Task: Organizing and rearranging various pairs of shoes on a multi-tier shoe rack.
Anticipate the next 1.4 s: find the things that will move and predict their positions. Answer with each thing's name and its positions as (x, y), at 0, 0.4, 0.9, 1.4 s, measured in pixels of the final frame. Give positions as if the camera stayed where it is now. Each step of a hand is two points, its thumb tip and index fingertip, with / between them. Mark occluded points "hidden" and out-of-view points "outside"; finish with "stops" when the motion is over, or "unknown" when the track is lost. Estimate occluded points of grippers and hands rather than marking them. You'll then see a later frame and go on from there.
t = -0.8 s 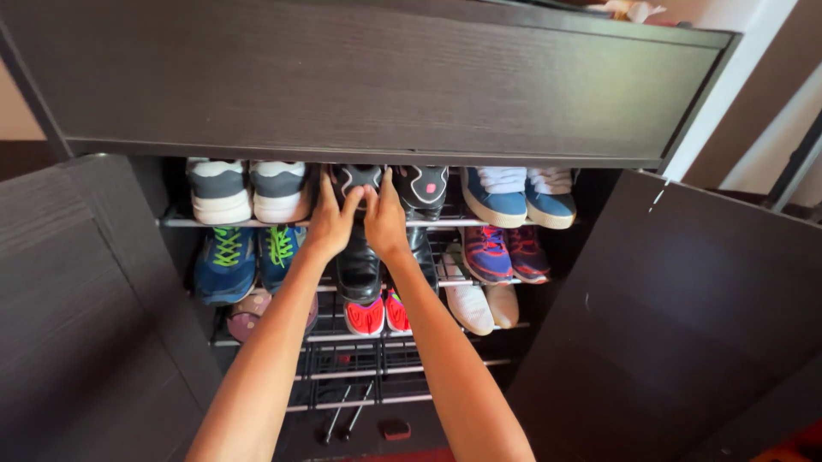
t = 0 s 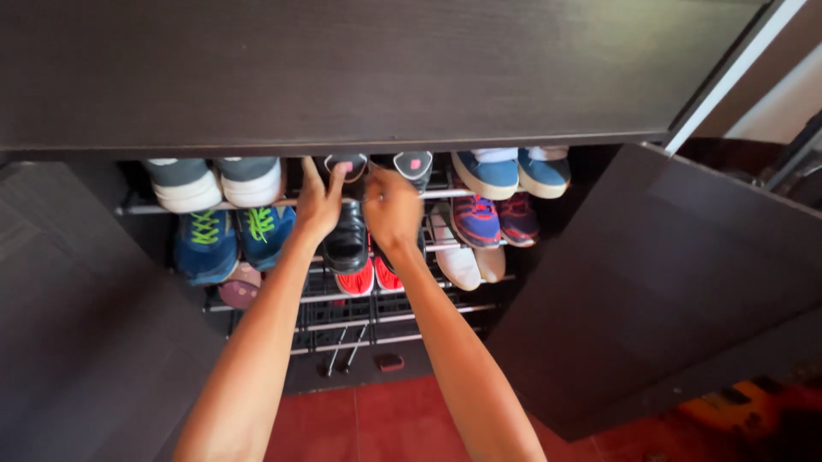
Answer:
left hand: (346, 166)/(312, 143) (351, 176)/(318, 154) (358, 192)/(320, 175) (486, 209)/(461, 176)
right hand: (373, 180)/(375, 171) (390, 196)/(444, 160) (420, 208)/(455, 175) (522, 194)/(559, 170)

